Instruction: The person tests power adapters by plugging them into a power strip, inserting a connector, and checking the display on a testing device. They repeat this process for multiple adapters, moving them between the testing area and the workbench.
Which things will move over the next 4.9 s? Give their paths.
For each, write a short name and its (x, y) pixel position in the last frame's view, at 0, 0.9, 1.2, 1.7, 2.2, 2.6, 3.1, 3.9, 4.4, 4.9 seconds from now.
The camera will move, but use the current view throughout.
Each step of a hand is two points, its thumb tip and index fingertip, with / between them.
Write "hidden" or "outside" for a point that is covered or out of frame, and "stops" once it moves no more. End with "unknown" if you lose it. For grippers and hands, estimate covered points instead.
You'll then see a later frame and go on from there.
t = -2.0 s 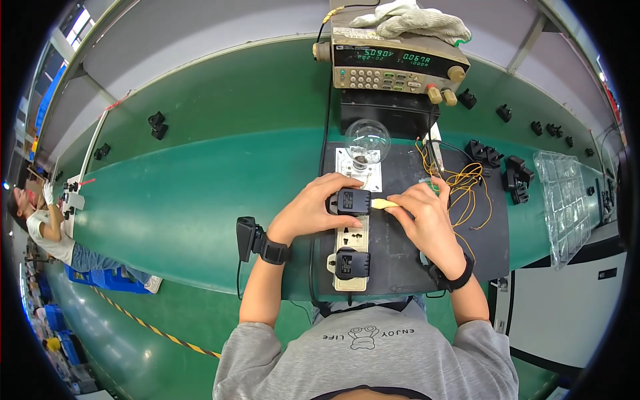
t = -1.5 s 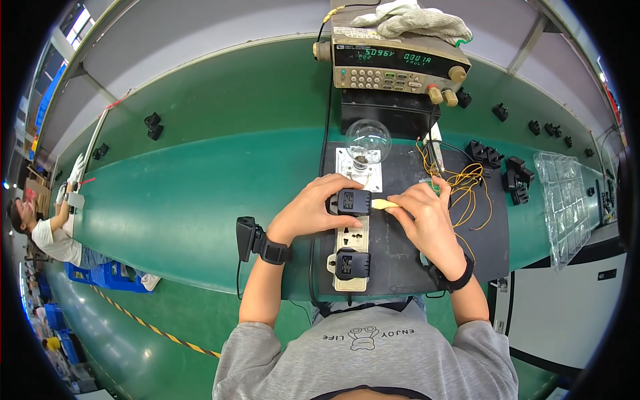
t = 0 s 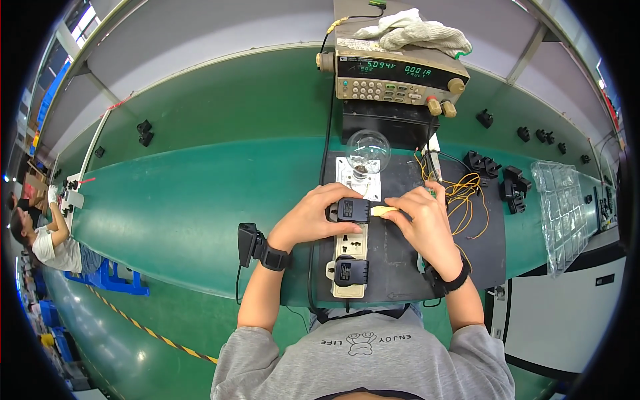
black power adapter: hidden (352, 211) (357, 207) (357, 209) (361, 209) (360, 207) (362, 209) (329, 172) (321, 139) (323, 59)
yellow USB connector with black cable: (382, 211) (409, 203) (386, 213) (379, 212) (379, 213) (379, 212) (379, 214) (379, 273) stops
right hand: (388, 215)/(391, 204) (416, 212)/(419, 204) (394, 220)/(398, 211) (385, 219)/(386, 210) (385, 219)/(387, 209) (385, 218)/(387, 208) (383, 221)/(386, 210) (384, 279)/(387, 268) (388, 281)/(392, 255) (429, 124)/(430, 95)

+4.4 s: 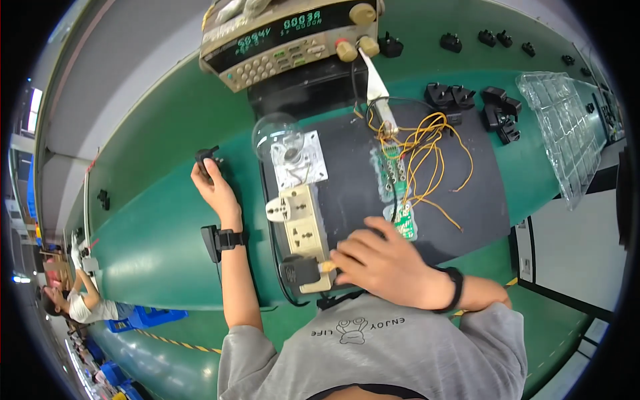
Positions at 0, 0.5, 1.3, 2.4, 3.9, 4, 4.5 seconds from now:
black power adapter: (207, 163) (129, 156) stops
black power adapter: hidden hidden hidden hidden (492, 121) (473, 141) (342, 208)
black power adapter: (451, 42) (451, 42) (433, 43) (434, 95) (434, 95) (434, 95) hidden
left hand: (205, 161)/(204, 158) (205, 124)/(173, 134) (194, 132)/(176, 137) (181, 140)/(167, 146) (196, 135)/(182, 139) (202, 142)/(190, 143) (229, 165)/(225, 160)
right hand: (352, 272)/(344, 245) (374, 65)/(368, 33) (435, 50)/(444, 26) (463, 47)/(480, 30) (485, 136)/(491, 94) (463, 160)/(476, 118) (359, 222)/(343, 187)

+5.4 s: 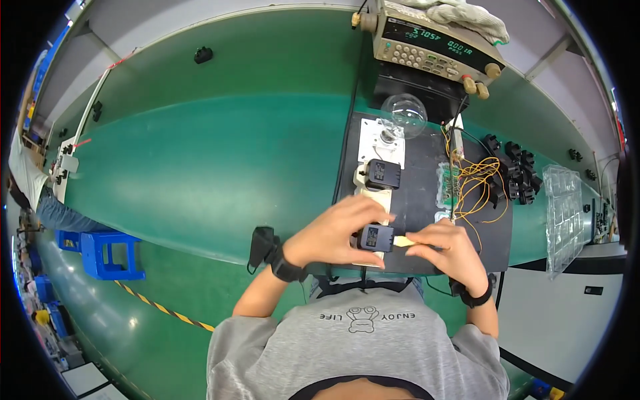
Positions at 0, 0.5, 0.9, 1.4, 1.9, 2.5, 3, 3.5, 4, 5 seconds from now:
black power adapter: (376, 238) (383, 239) (387, 236) (403, 235) (322, 68) (279, 61) stops
black power adapter: hidden hidden hidden hidden hidden (511, 211) (379, 239) (375, 237) stops
yellow USB connector with black cable: (403, 241) (411, 181) (410, 181) stops
left hand: (380, 253)/(383, 216) (374, 260)/(380, 228) (370, 262)/(375, 228) (366, 264)/(370, 227) (309, 75)/(294, 66) (293, 116)/(270, 106) (314, 118)/(294, 108) (373, 168)/(373, 136) (382, 197)/(384, 164) (381, 198)/(385, 163)
right hand: (415, 246)/(415, 226) (417, 188)/(418, 179) (415, 190)/(415, 181) (414, 191)/(414, 178) (496, 208)/(496, 185) (497, 214)/(513, 195) (386, 258)/(382, 225) (396, 226)/(397, 195) (420, 192)/(422, 181) (413, 190)/(413, 178)

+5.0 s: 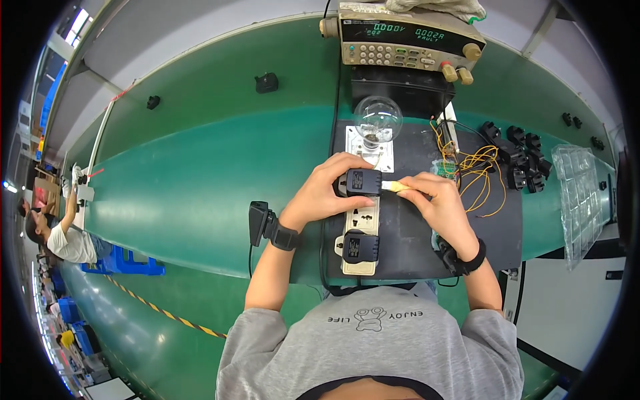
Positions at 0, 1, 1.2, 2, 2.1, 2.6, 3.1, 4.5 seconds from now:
black power adapter: (363, 182) (363, 183) (364, 181) (346, 162) (325, 152) (296, 138) (275, 118) (260, 72)
black power adapter: hidden hidden hidden hidden hidden hidden (523, 175) (373, 144)
yellow USB connector with black cable: (396, 186) (391, 185) (392, 184) (400, 241) (394, 246) (390, 250) (394, 247) (394, 247)
left hand: (370, 205)/(370, 170) (370, 203)/(370, 168) (370, 203)/(370, 168) (353, 186)/(342, 145) (331, 168)/(318, 133) (303, 132)/(291, 130) (277, 115)/(258, 114) (344, 153)/(344, 143)
right hand: (403, 194)/(403, 181) (400, 193)/(400, 182) (400, 192)/(400, 181) (410, 247)/(410, 236) (406, 251)/(405, 241) (402, 256)/(402, 246) (516, 187)/(526, 174) (381, 173)/(378, 122)

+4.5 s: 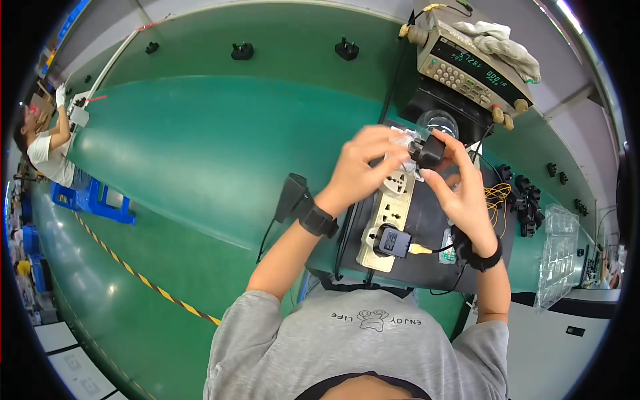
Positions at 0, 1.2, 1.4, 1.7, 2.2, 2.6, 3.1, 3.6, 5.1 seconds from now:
black power adapter: (393, 242) (402, 247) (400, 235) (326, 110) (319, 67) (252, 46) stops
black power adapter: (429, 152) (406, 183) stops
black power adapter: hidden hidden hidden hidden hidden (506, 210) (506, 218) (395, 241) (391, 243)
yellow USB connector with black cable: (419, 249) (441, 200) (431, 193) (430, 194) (432, 195) (432, 195) (432, 195) (432, 195) (427, 192)
left hand: (397, 151)/(398, 142) (379, 269)/(395, 235) (376, 255)/(383, 205) (324, 116)/(312, 98) (318, 75)/(297, 58) (316, 74)/(288, 58) (331, 113)/(315, 97) (346, 112)/(328, 99) (400, 201)/(406, 170)
right hand: (424, 180)/(435, 135) (441, 211)/(443, 202) (431, 200)/(433, 191) (429, 203)/(431, 193) (505, 200)/(501, 180) (509, 224)/(506, 199) (505, 226)/(512, 223) (400, 262)/(401, 228) (429, 202)/(428, 188)

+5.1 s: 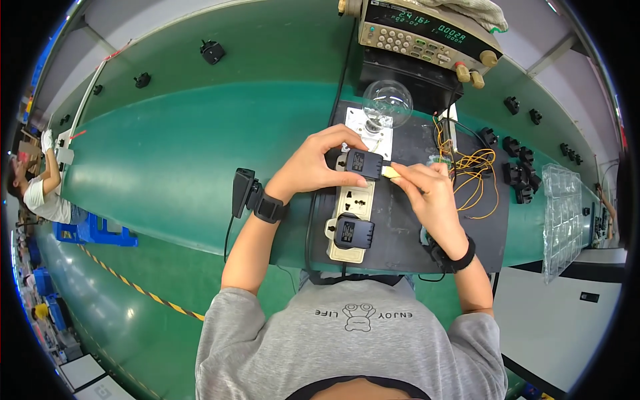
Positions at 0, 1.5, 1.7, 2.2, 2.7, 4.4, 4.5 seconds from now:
black power adapter: (364, 165) (366, 168) (368, 165) (307, 105) (309, 96) (223, 64) (223, 64)
yellow USB connector with black cable: (390, 172) (392, 178) (402, 219) (386, 240) (379, 242) (391, 233) (391, 233)
left hand: (363, 186)/(365, 151) (361, 190)/(367, 157) (364, 182)/(367, 144) (310, 107)/(296, 96) (304, 96)/(287, 89) (290, 99)/(270, 91) (292, 99)/(273, 91)
right hand: (399, 181)/(396, 167) (401, 189)/(401, 176) (414, 224)/(412, 212) (395, 249)/(395, 235) (387, 251)/(384, 235) (391, 179)/(383, 139) (388, 180)/(380, 140)

